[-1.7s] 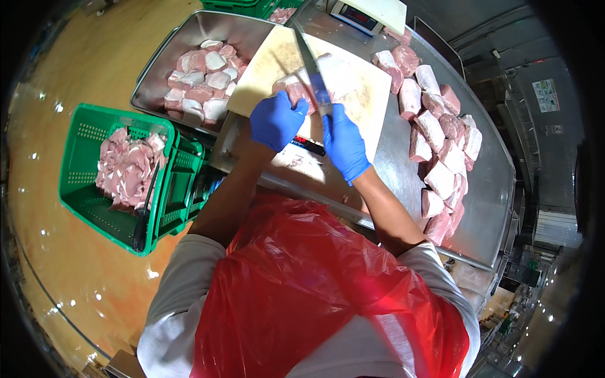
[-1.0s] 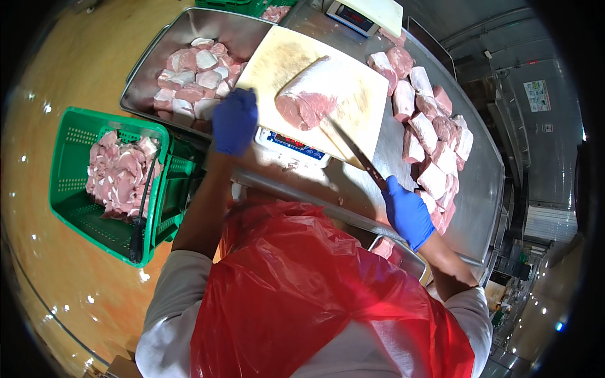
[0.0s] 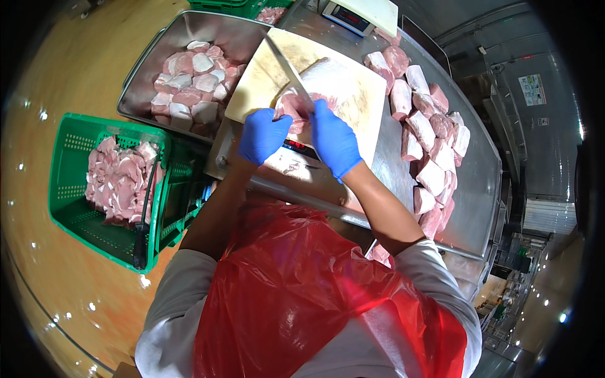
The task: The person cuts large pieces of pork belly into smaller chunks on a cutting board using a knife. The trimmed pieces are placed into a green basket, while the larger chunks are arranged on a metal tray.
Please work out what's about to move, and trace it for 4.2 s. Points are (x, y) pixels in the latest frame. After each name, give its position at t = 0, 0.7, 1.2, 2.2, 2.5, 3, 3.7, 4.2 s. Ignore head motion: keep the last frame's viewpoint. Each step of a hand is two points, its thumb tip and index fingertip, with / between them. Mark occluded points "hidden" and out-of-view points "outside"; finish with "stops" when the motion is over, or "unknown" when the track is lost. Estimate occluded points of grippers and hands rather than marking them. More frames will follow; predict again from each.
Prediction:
large kitchen knife with black handle: (297, 83) (373, 153) (379, 120) (325, 136) (364, 139) (315, 127) (404, 116) (404, 144)
pork chunk with white fat cap: (312, 91) (316, 94) (319, 98) stops
thin pork trimming: (292, 117) (107, 161) hidden hidden hidden hidden hidden hidden
left hand: (286, 118)/(278, 126) (113, 160)/(110, 163) (330, 109)/(340, 68) (280, 123)/(278, 121) (293, 129)/(291, 121) (292, 125)/(292, 125) (279, 104)/(269, 81) (296, 110)/(311, 108)
right hand: (313, 118)/(318, 109) (373, 190)/(380, 183) (367, 155)/(377, 150) (358, 160)/(355, 150) (390, 172)/(392, 165) (345, 147)/(338, 133) (391, 151)/(397, 146) (395, 174)/(402, 170)

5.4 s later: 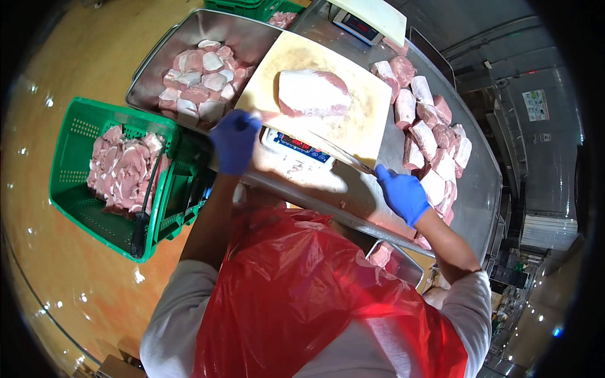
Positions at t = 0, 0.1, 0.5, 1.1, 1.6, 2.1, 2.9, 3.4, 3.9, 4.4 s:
large kitchen knife with black handle: (346, 156) (364, 154) (380, 119) (350, 162) (302, 127) (291, 132) (290, 131) (320, 172) (331, 192) (335, 81)
thin pork trimming: (275, 119) (208, 122) hidden hidden hidden hidden hidden hidden hidden hidden
thin pork trimming: hidden hidden hidden hidden hidden (283, 156) (289, 145) (277, 159) (172, 137) hidden
left hand: (251, 117)/(246, 121) (196, 123)/(194, 125) (253, 74)/(262, 52) (287, 151)/(289, 137) (296, 154)/(294, 148) (291, 155)/(290, 151) (286, 150)/(286, 151) (274, 163)/(272, 167) (156, 151)/(153, 147) (242, 140)/(245, 127)
right hand: (384, 181)/(381, 171) (390, 189)/(392, 181) (369, 156)/(376, 149) (343, 193)/(348, 191) (310, 167)/(317, 163) (314, 173)/(315, 169) (310, 172)/(312, 166) (341, 200)/(341, 193) (345, 216)/(349, 213) (322, 99)/(324, 85)

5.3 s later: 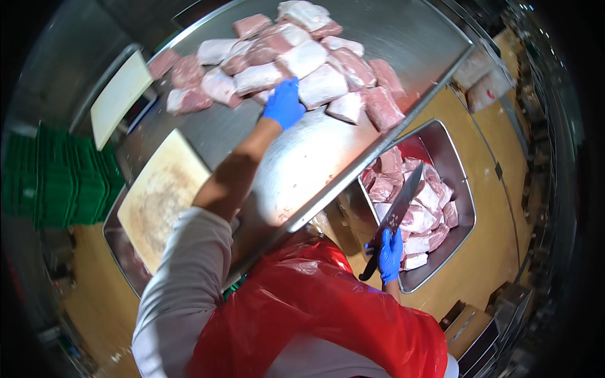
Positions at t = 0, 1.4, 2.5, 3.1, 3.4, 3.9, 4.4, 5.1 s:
large kitchen knife with black handle: (399, 208) (264, 148) (232, 243) (169, 246) (236, 230) (180, 173) (169, 226) (231, 203)
pork chunk with white fat cap: (302, 60) (160, 225) (161, 232) (161, 232) (161, 232) (162, 219) (162, 224) (160, 228)
thin pork trimming: hidden hidden hidden (170, 251) (161, 320) hidden hidden hidden
left hand: (300, 104)/(294, 79) (178, 235)/(150, 234) (167, 259)/(161, 259) (172, 251)/(171, 257) (164, 328)/(161, 330) (182, 220)/(149, 221) (180, 242)/(164, 247) (181, 244)/(172, 252)
right hand: (385, 234)/(386, 228) (272, 174)/(275, 172) (265, 250)/(262, 242) (197, 248)/(194, 242) (269, 237)/(263, 227) (185, 201)/(174, 161) (198, 234)/(191, 224) (261, 193)/(251, 190)

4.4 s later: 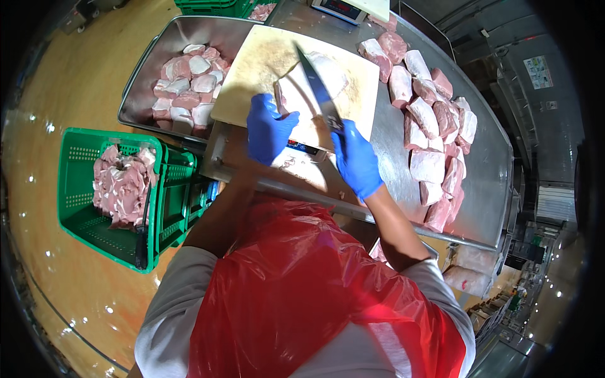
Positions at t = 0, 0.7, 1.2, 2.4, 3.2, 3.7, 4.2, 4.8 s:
large kitchen knife with black handle: (323, 98) (358, 149) (292, 87) (396, 120) (274, 83) (344, 157) (382, 137) (339, 135)
thin pork trimming: hidden hidden hidden hidden (284, 110) (270, 115) hidden hidden
left hand: (297, 114)/(276, 96) (299, 116)/(278, 109) (287, 114)/(268, 98) (322, 101)/(343, 74) (280, 116)/(278, 115) (259, 117)/(254, 116) (198, 108)/(190, 90) (291, 119)/(288, 98)
right hand: (336, 135)/(341, 124) (388, 173)/(386, 163) (315, 121)/(320, 111) (383, 152)/(387, 148) (298, 117)/(299, 106) (383, 188)/(377, 176) (376, 172)/(387, 159) (348, 175)/(354, 168)

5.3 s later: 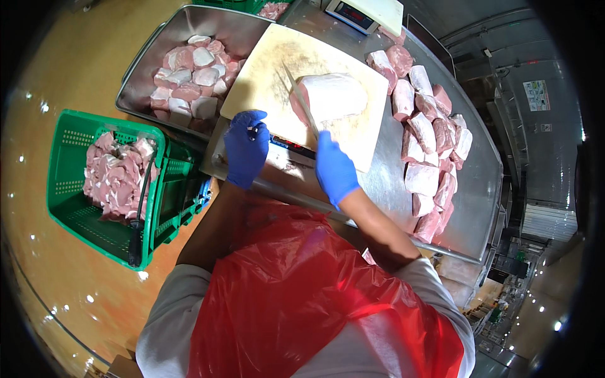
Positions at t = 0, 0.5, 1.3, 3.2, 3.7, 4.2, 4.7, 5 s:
large kitchen knife with black handle: (305, 111) (339, 117) (347, 173) (390, 289) (414, 204) (343, 124) (293, 105) (347, 164)
pork chunk with white fat cap: (329, 97) (329, 96) (178, 57) stops
squarish pork chunk with white fat cap: (422, 180) (422, 180) (422, 180) (416, 170) (346, 57) (312, 90) stops
thin pork trimming: hidden (305, 102) (269, 113) hidden hidden hidden hidden hidden
left hand: (262, 124)/(263, 116) (308, 113)/(299, 106) (254, 116)/(253, 113) (422, 173)/(415, 155) (361, 56)/(340, 45) (270, 119)/(271, 108) (285, 116)/(280, 117) (263, 105)/(260, 103)
right hand: (322, 151)/(324, 141) (355, 172)/(358, 161) (371, 214)/(374, 203) (380, 291)/(378, 293) (403, 220)/(406, 218) (348, 162)/(353, 158) (319, 143)/(321, 134) (379, 195)/(376, 180)

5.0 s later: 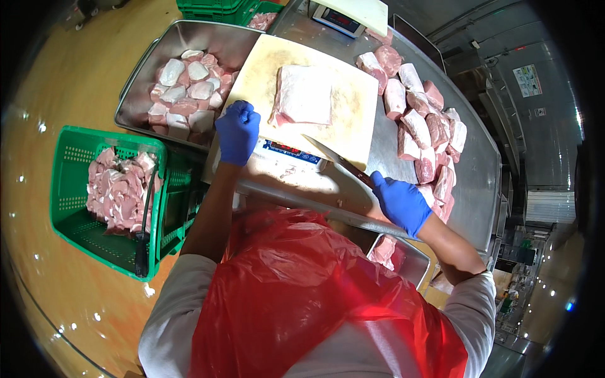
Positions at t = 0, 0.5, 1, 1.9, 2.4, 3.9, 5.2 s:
large kitchen knife with black handle: (344, 163) (276, 105) (389, 155) (320, 98) (300, 122) (382, 134) (406, 210)
squarish pork chunk with white fat cap: (303, 95) (303, 95) (303, 95) (308, 100) (313, 101) (315, 103) hidden
left hand: (259, 113)/(256, 110) (278, 119)/(275, 121) (162, 131)/(150, 124) (285, 103)/(279, 108) (278, 109)/(277, 111) (194, 105)/(179, 82) (393, 110)/(403, 103)
right hand: (378, 191)/(374, 177) (303, 139)/(306, 130) (379, 190)/(381, 188) (328, 134)/(335, 129) (313, 160)/(318, 150) (373, 174)/(382, 168) (396, 228)/(399, 227)

